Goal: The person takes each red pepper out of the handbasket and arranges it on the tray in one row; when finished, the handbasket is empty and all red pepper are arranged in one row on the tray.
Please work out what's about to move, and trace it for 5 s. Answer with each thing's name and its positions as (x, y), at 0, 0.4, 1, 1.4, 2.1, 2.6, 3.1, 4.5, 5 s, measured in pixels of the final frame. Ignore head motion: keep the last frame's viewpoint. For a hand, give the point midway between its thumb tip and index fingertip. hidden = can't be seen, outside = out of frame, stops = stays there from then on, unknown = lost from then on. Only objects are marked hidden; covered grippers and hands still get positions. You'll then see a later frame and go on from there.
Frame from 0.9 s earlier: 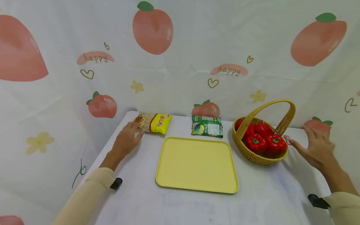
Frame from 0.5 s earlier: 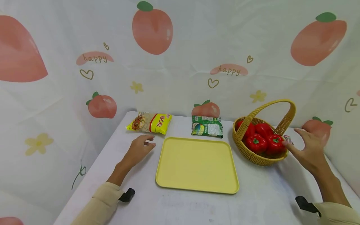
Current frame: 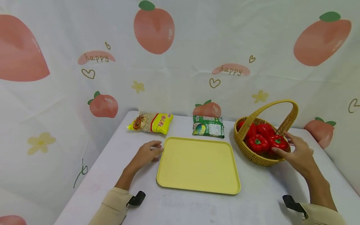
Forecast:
red bell pepper: (278, 145) (278, 145) (277, 144) (279, 142) (278, 134) (259, 137) (231, 139) (186, 145) (180, 143)
right hand: (279, 140) (276, 140) (277, 142) (281, 140) (282, 134) (262, 135) (234, 139) (187, 144) (181, 143)

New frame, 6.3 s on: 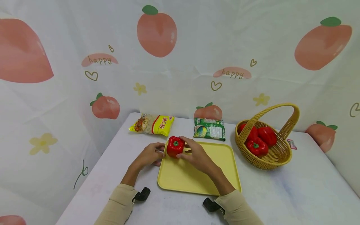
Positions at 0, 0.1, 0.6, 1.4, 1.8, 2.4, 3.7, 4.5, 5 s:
right hand: (176, 147) (176, 147) (176, 147) (176, 147) (184, 142) (216, 132) (263, 139) (259, 144) (258, 145)

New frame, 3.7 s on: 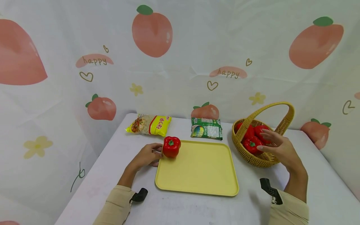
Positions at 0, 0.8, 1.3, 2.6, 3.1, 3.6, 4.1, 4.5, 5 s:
red bell pepper: (253, 146) (253, 146) (253, 146) (262, 137) (251, 135) (230, 135) (215, 137) (207, 139) (198, 142)
right hand: (259, 138) (255, 143) (254, 143) (264, 134) (255, 131) (233, 132) (216, 135) (207, 137) (198, 140)

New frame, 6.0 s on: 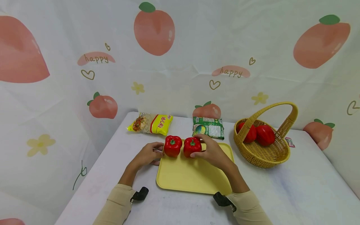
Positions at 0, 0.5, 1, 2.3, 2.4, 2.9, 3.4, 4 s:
right hand: (191, 146) (190, 147) (192, 146) (207, 140) (213, 141) (247, 139) (264, 129) (263, 125)

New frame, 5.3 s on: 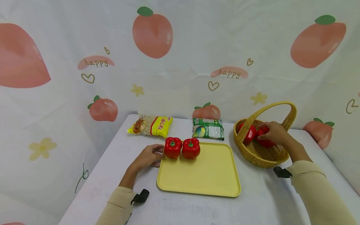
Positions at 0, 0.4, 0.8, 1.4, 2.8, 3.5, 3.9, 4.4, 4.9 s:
red bell pepper: (266, 136) (266, 136) (269, 134) (271, 134) (222, 145) (214, 146) (212, 147) stops
right hand: (259, 133) (260, 132) (265, 129) (273, 133) (223, 144) (216, 145) (214, 146) (211, 148) (211, 148)

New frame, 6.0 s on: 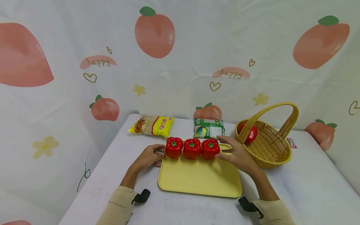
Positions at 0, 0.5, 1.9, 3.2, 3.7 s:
right hand: (215, 147) (237, 145) (258, 126) (252, 130) (251, 131)

